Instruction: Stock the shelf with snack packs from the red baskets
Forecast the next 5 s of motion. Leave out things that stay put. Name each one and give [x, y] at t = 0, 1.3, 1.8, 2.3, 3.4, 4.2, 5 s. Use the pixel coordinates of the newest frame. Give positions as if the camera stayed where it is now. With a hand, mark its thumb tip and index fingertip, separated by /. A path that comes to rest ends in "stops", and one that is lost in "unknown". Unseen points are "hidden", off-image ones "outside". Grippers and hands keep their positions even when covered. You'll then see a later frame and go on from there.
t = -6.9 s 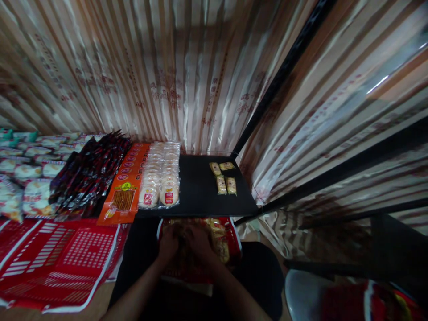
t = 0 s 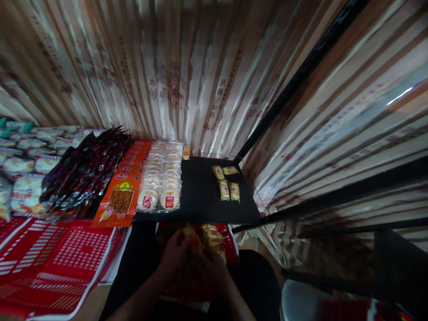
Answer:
small yellow snack pack: [193, 238] [199, 152] [196, 151] stops
small yellow snack pack: [218, 172] [218, 172] [218, 172] [216, 172] [212, 171] [209, 162] [203, 152]
right hand: [199, 250]/[198, 250] [201, 157]/[203, 156] [198, 156]/[198, 155] [216, 171]/[218, 167] [222, 168]/[223, 170] [212, 161]/[212, 158] [207, 154]/[206, 154]

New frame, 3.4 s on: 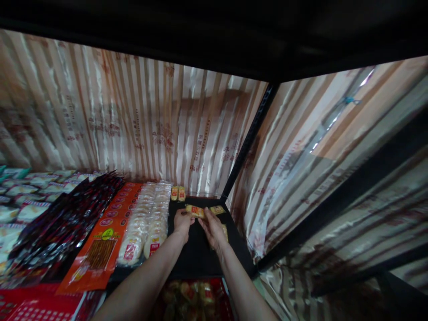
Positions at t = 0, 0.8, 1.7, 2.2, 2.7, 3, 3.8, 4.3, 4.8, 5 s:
small yellow snack pack: [195, 211] [194, 202] [189, 192] stops
small yellow snack pack: [217, 210] [217, 210] [217, 210] [217, 210] [208, 210] [201, 210] [200, 204] [202, 200] [197, 195] [196, 194]
right hand: [204, 209]/[206, 211] [197, 202]/[197, 198] [193, 194]/[192, 194] [193, 197]/[194, 195] [207, 212]/[205, 207] [204, 207]/[202, 204] [206, 203]/[208, 202] [203, 201]/[205, 202] [200, 197]/[201, 197] [199, 197]/[200, 197]

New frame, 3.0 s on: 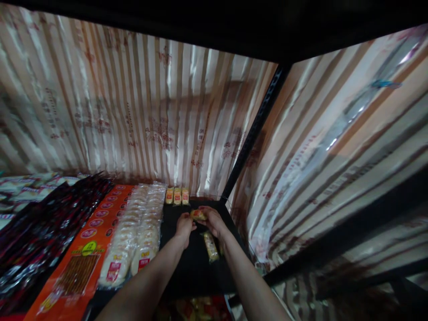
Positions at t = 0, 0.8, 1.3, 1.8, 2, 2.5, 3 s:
small yellow snack pack: [198, 215] [196, 209] [199, 204] [194, 196] stops
small yellow snack pack: [211, 247] [211, 247] [211, 247] [211, 247] [211, 247] [211, 247] [207, 239]
left hand: [191, 219]/[192, 214] [192, 213]/[189, 211] [193, 214]/[192, 209] [190, 213]/[191, 203] [189, 213]/[191, 204] [191, 216]/[194, 209] [203, 240]/[205, 234]
right hand: [202, 212]/[199, 208] [203, 208]/[205, 207] [200, 205]/[202, 205] [197, 199]/[198, 199] [196, 199]/[197, 199] [199, 203]/[198, 201] [212, 247]/[208, 241]

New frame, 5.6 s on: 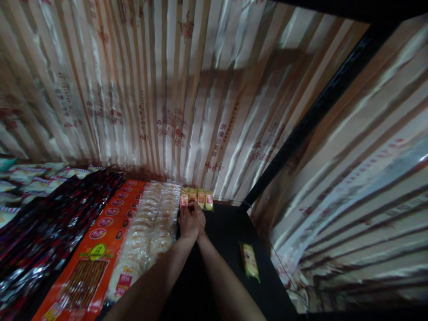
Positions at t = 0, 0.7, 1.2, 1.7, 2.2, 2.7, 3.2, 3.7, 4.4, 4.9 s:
small yellow snack pack: hidden hidden hidden hidden outside outside [203, 273] [201, 228] [194, 205] [193, 203]
left hand: [196, 213]/[197, 208] [204, 252]/[205, 243] outside outside outside outside [196, 281]/[194, 260] [202, 238]/[199, 231] [195, 211]/[194, 210] [194, 213]/[194, 210]
right hand: [187, 212]/[187, 208] [206, 250]/[202, 237] outside outside outside outside [209, 286]/[207, 273] [205, 237]/[204, 232] [198, 213]/[198, 207] [195, 212]/[195, 207]

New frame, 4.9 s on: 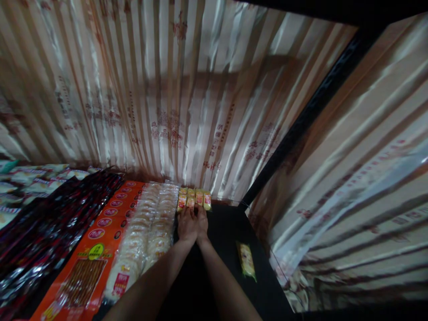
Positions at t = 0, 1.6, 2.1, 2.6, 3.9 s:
small yellow snack pack: hidden hidden hidden outside [199, 270]
left hand: [192, 213]/[192, 209] outside outside outside [188, 299]/[183, 282]
right hand: [193, 212]/[193, 207] outside unknown

